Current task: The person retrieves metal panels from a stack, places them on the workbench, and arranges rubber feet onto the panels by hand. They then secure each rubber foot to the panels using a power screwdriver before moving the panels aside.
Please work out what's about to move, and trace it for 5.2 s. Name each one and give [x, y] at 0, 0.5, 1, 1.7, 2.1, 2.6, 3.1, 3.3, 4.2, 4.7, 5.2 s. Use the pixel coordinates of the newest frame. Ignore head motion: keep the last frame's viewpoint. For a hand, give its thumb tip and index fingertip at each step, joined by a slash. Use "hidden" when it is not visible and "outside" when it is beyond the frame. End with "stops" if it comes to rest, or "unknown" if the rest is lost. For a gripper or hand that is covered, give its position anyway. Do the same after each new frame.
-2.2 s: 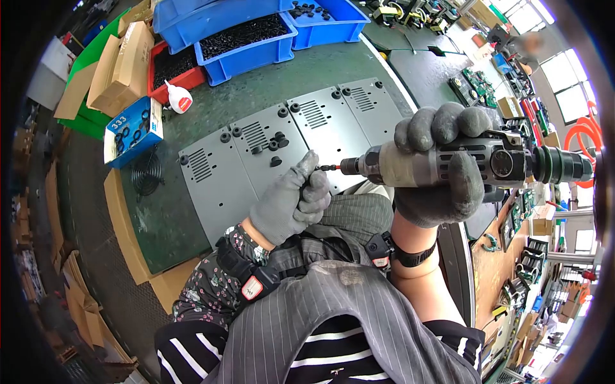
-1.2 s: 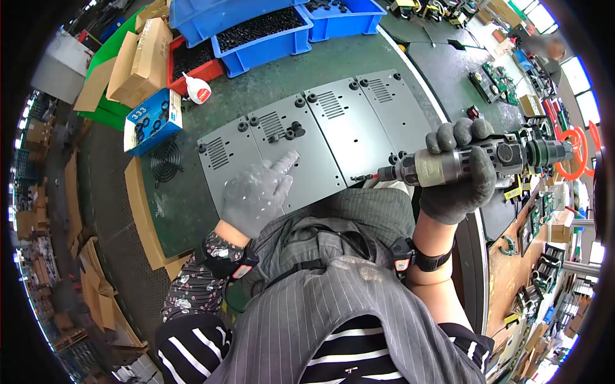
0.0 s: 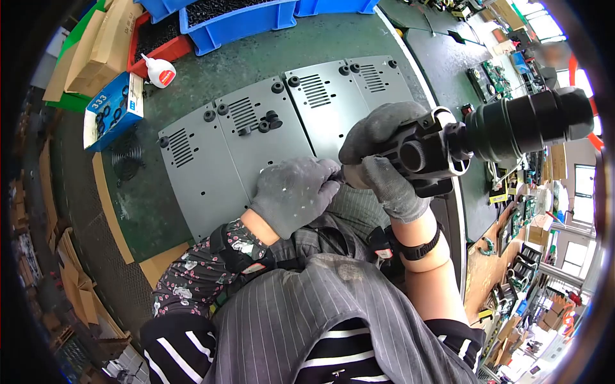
pneumatic screwdriver: [432, 149] [448, 131] [490, 187] [467, 194] [443, 146] [458, 159] [459, 167] [455, 173] [397, 173] [377, 159] [454, 158]
black rubber foot: [276, 124] [276, 124] [276, 124] [276, 124] [276, 124] [276, 124] [276, 124] [285, 144] hidden hidden hidden
left hand: [334, 184]/[330, 172] [311, 146]/[312, 137] [282, 140]/[300, 138] [294, 155]/[313, 148] [290, 157]/[316, 156] [270, 168]/[277, 142] [274, 155]/[279, 129] [283, 152]/[279, 140] [315, 196]/[306, 187] [313, 198]/[307, 188] [275, 133]/[290, 131]
right hand: [364, 157]/[375, 124] [381, 152]/[392, 115] [494, 188]/[501, 123] [446, 196]/[463, 122] [472, 137]/[462, 109] [483, 151]/[474, 122] [482, 163]/[479, 127] [478, 167]/[475, 128] [350, 177]/[366, 134] [333, 171]/[340, 125] [445, 154]/[453, 112]

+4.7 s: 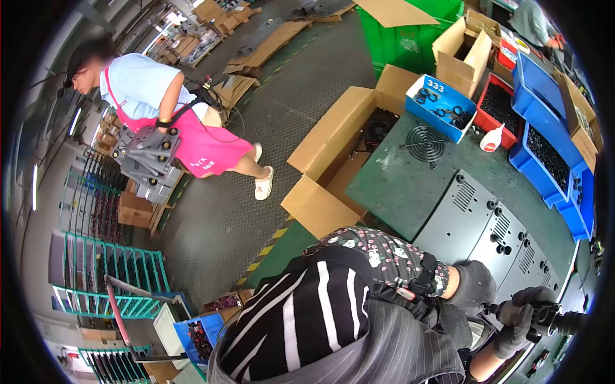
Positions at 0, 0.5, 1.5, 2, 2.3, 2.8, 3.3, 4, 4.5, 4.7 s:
pneumatic screwdriver: [536, 317] [543, 348] [547, 355] [544, 353] [542, 355] [540, 332] [526, 302] [551, 320] [553, 339] [555, 335]
black rubber foot: [507, 250] [507, 250] [507, 250] [489, 262] [478, 269] [457, 281] stops
left hand: [476, 306]/[477, 297] [510, 259]/[513, 266] [507, 275]/[503, 292] [511, 253]/[509, 239] [502, 263]/[505, 255] [456, 285]/[463, 276] [459, 283]/[462, 275] [478, 216]/[483, 220] [489, 251]/[498, 251] [488, 262]/[499, 263]
right hand: [524, 305]/[540, 291] [544, 341]/[559, 328] unknown

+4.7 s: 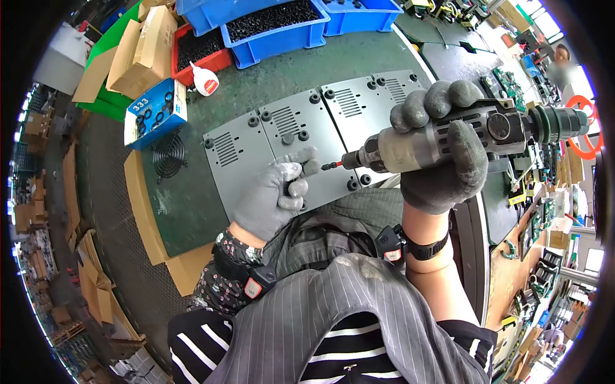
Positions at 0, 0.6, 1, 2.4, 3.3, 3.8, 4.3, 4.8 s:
pneumatic screwdriver: [456, 139] [435, 131] [427, 145] [399, 160] [307, 169] [365, 162] [425, 135] [417, 129]
black rubber foot: [287, 139] [287, 139] [287, 139] [267, 188] [286, 209] stops
left hand: [293, 169]/[309, 152] [291, 166]/[304, 159] [283, 158]/[305, 168] [268, 197]/[265, 179] [286, 218]/[280, 204] [219, 157]/[230, 147] [227, 163]/[241, 153] [237, 142]/[233, 134]
right hand: [461, 134]/[460, 88] [440, 129]/[431, 76] [430, 144]/[428, 86] [385, 163]/[384, 117] [256, 206]/[252, 182] [332, 182]/[334, 117] [417, 131]/[418, 89] [393, 135]/[394, 99]

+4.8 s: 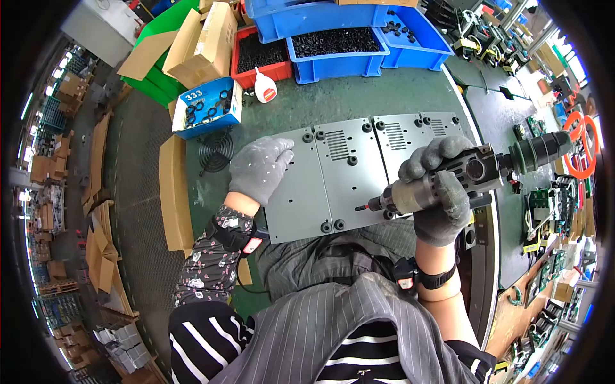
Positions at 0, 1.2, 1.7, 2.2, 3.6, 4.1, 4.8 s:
pneumatic screwdriver: [461, 178] [483, 182] [485, 222] [486, 211] [300, 184] [279, 180] [432, 186]
black rubber foot: [352, 160] [352, 160] [352, 160] [352, 160] [274, 237] stops
left hand: [290, 154]/[287, 145] [303, 159]/[310, 163] [350, 192]/[358, 213] [352, 199]/[359, 206] [271, 243]/[267, 234] [271, 241]/[264, 232] [275, 244]/[277, 234]
right hand: [443, 180]/[447, 148] [472, 187]/[474, 158] [505, 231]/[513, 186] [498, 211]/[501, 179] [239, 229]/[238, 197] [231, 236]/[225, 210] [395, 213]/[403, 169]

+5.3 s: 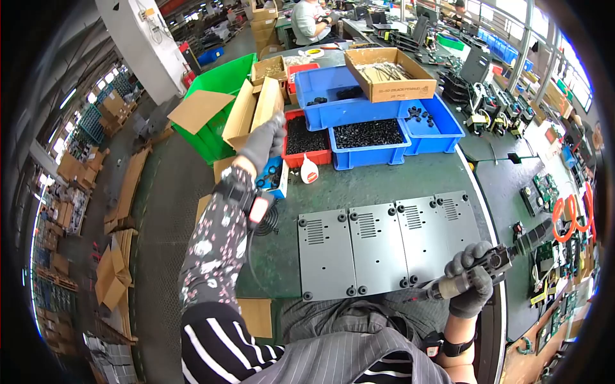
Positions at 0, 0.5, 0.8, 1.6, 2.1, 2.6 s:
pneumatic screwdriver: [480, 269] [529, 292] [514, 290] [497, 278] [497, 278] hidden
gray metal panel: [325, 255] [325, 255] [325, 255] [325, 255] [319, 257] [325, 221]
gray metal panel: [379, 250] [379, 250] [379, 250] [379, 250] [384, 257] [399, 222]
gray metal panel: [423, 240] [423, 240] [423, 240] [423, 240] [441, 251] [483, 189]
gray metal panel: [458, 226] [458, 226] [458, 226] [458, 226] [486, 235] [530, 196]
black rubber foot: [307, 296] [307, 296] [307, 296] [307, 296] [285, 293] hidden
left hand: [281, 118]/[285, 127] [274, 138]/[279, 124] [312, 206]/[315, 207] [351, 299]/[353, 302] [351, 305]/[345, 314] [335, 272]/[333, 260]
right hand: [478, 271]/[480, 253] [519, 283]/[530, 274] [505, 282]/[514, 278] [466, 284]/[467, 273] [463, 288]/[456, 283] [501, 238]/[503, 235]

